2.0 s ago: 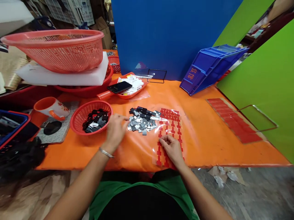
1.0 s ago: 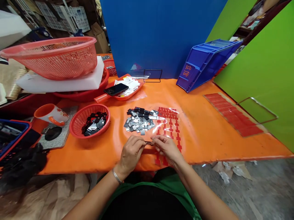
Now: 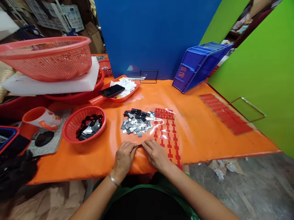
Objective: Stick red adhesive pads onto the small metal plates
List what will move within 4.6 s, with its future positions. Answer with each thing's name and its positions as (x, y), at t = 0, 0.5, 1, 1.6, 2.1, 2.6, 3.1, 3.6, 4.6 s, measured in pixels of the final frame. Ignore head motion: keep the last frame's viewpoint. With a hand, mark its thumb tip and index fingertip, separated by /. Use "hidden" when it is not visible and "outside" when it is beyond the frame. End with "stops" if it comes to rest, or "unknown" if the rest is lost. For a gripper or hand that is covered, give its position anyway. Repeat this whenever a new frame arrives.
small dark metal plate: (140, 145) (143, 134) (152, 119) (155, 109) (156, 109) (155, 138) stops
red adhesive pad: hidden hidden hidden (160, 110) (166, 110) (160, 139) (158, 138) stops
left hand: (137, 146)/(138, 146) (142, 135)/(141, 135) (154, 119)/(151, 120) (157, 110)/(156, 111) (158, 110)/(157, 111) (157, 143)/(156, 137) (157, 143)/(156, 138) (156, 143)/(155, 138) (156, 140)/(156, 138)
right hand: (145, 148)/(139, 144) (166, 120)/(164, 122) (161, 114)/(160, 114) (161, 114)/(159, 114) (167, 112)/(168, 112) (159, 138)/(162, 137) (157, 138)/(160, 138) (156, 139)/(159, 138) (158, 139)/(158, 138)

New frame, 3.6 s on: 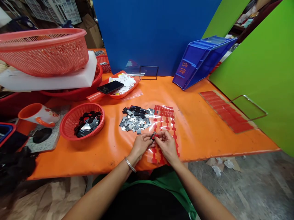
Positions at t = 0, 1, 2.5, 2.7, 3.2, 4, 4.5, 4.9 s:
small dark metal plate: (153, 136) (153, 136) (154, 136) (155, 136) (93, 115) hidden hidden hidden
red adhesive pad: (157, 136) (155, 135) (155, 135) (156, 136) (95, 115) hidden hidden hidden
left hand: (154, 140)/(154, 135) (155, 138)/(154, 135) (155, 138)/(154, 136) (155, 138)/(154, 136) (91, 118)/(93, 114) (130, 132)/(131, 125) (137, 141)/(138, 140) (136, 141)/(138, 140)
right hand: (154, 136)/(158, 136) (157, 136)/(157, 136) (156, 132)/(157, 137) (160, 129)/(159, 137) (152, 135)/(151, 137) (145, 127)/(142, 128) (146, 141)/(139, 136) (145, 143)/(139, 138)

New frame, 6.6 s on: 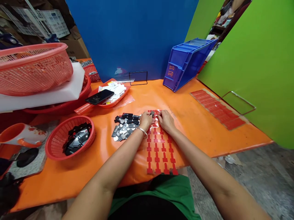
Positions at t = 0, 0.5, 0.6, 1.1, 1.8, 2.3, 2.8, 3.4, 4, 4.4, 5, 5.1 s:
small dark metal plate: (152, 114) (152, 114) (150, 121) (144, 145) (143, 146) (143, 145) (144, 146) (144, 145) (145, 145) (145, 145) (146, 148) (144, 148)
red adhesive pad: (158, 113) (161, 115) (159, 124) (148, 146) (147, 145) (147, 145) (146, 144) (145, 144) (146, 143) (146, 143) hidden hidden
left hand: (153, 115)/(152, 115) (152, 117)/(151, 116) (151, 123)/(150, 122) (146, 150)/(146, 144) (145, 151)/(146, 144) (146, 149)/(146, 144) (146, 148)/(146, 144) (146, 148)/(145, 144) (146, 148)/(145, 144) (146, 147)/(145, 144) (148, 149)/(146, 148) (147, 149)/(145, 149)
right hand: (160, 116)/(159, 116) (160, 118)/(164, 118) (158, 125)/(163, 124) (147, 146)/(150, 145) (145, 146)/(149, 146) (146, 146)/(148, 146) (149, 144)/(148, 145) (147, 142)/(149, 145) (147, 141)/(150, 144) (147, 141)/(152, 139) (145, 143)/(148, 145) (144, 144)/(146, 147)

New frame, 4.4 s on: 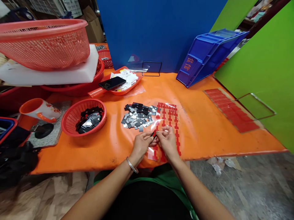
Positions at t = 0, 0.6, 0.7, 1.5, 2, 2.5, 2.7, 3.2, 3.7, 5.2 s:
small dark metal plate: hidden hidden hidden (140, 124) (143, 131) (143, 137) (143, 137) (151, 124) (166, 112) (169, 108)
left hand: (155, 137)/(154, 133) (159, 138)/(156, 136) (157, 138)/(155, 138) (100, 118)/(102, 114) (140, 133)/(141, 131) (142, 138)/(142, 139) (142, 137)/(143, 138) (150, 125)/(150, 126) (168, 110)/(166, 111) (170, 107)/(171, 108)
right hand: (157, 130)/(162, 130) (157, 132)/(158, 134) (156, 132)/(156, 135) (137, 125)/(140, 123) (147, 130)/(143, 130) (148, 140)/(142, 134) (147, 139)/(142, 134) (177, 112)/(174, 113) (176, 111)/(174, 111) (180, 107)/(181, 108)

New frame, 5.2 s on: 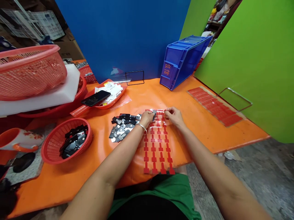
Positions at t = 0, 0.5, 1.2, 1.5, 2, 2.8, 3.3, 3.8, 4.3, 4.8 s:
small dark metal plate: (154, 115) (150, 133) (147, 144) (147, 144) (147, 145) (147, 146) (147, 146) (148, 147) (147, 147) hidden
red adhesive pad: (165, 112) (158, 133) (151, 145) (151, 145) (151, 144) (149, 144) (149, 144) (149, 143) (148, 144) hidden
left hand: (156, 114)/(156, 115) (150, 135)/(150, 133) (148, 150)/(148, 144) (150, 150)/(149, 144) (150, 149)/(149, 145) (149, 147)/(147, 145) (149, 148)/(148, 145) (148, 147)/(148, 145) (148, 147)/(147, 144) (65, 135)/(68, 130)
right hand: (165, 112)/(166, 112) (156, 133)/(161, 133) (148, 146)/(152, 145) (148, 146)/(152, 145) (148, 145)/(152, 145) (151, 142)/(151, 144) (151, 142)/(152, 144) (148, 142)/(153, 138) (152, 137)/(152, 146) (139, 143)/(138, 146)

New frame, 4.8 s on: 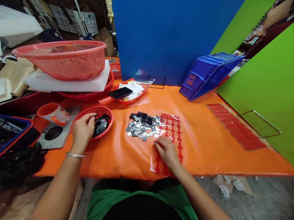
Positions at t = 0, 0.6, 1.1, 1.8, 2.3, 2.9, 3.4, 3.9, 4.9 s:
small dark metal plate: hidden hidden (143, 139) (143, 142) (155, 115) (162, 109) (162, 108) (162, 108) (156, 145)
red adhesive pad: hidden hidden hidden hidden hidden hidden (167, 114) (174, 114) (160, 145)
left hand: (96, 117)/(98, 114) (126, 132)/(128, 131) (140, 142)/(143, 139) (141, 143)/(143, 141) (157, 117)/(155, 118) (164, 111)/(161, 111) (164, 111)/(162, 111) (163, 110)/(162, 110) (159, 150)/(159, 145)
right hand: (156, 142)/(153, 144) (138, 132)/(137, 134) (146, 140)/(143, 135) (156, 131)/(153, 129) (168, 114)/(166, 115) (167, 114)/(164, 115) (169, 115)/(168, 115) (173, 114)/(176, 114) (159, 144)/(162, 145)

